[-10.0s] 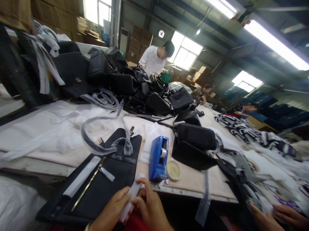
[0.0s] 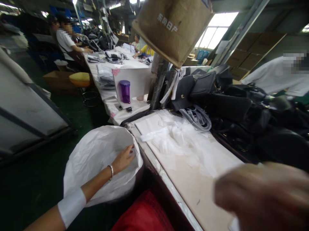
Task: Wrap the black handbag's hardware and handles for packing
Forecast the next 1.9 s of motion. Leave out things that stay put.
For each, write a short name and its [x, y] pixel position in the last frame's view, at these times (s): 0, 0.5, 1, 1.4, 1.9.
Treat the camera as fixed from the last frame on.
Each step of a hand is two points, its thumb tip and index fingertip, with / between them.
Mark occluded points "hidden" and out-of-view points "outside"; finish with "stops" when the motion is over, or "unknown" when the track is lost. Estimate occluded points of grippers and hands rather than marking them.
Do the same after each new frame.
large white sack: [102, 164] [101, 155] [105, 155] [107, 154] [108, 155]
left hand: [134, 154]/[135, 145] [122, 141]/[127, 143] [130, 128]/[128, 130] [134, 123]/[133, 128] [132, 136]/[133, 139]

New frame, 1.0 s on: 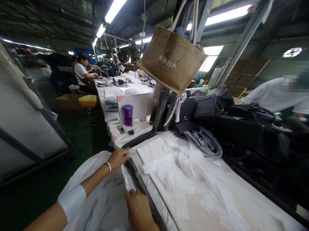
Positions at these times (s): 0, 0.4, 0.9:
left hand: [131, 156]/[128, 158] [135, 151]/[134, 157] [133, 165]/[133, 169]
right hand: [134, 201]/[125, 193] [137, 193]/[131, 184] [142, 189]/[136, 177]

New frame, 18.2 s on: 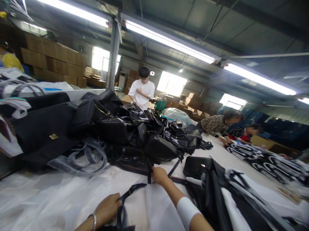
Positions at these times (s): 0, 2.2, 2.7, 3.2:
left hand: [121, 203]/[120, 205] outside outside unknown
right hand: [149, 177]/[150, 173] [173, 160]/[159, 165] unknown

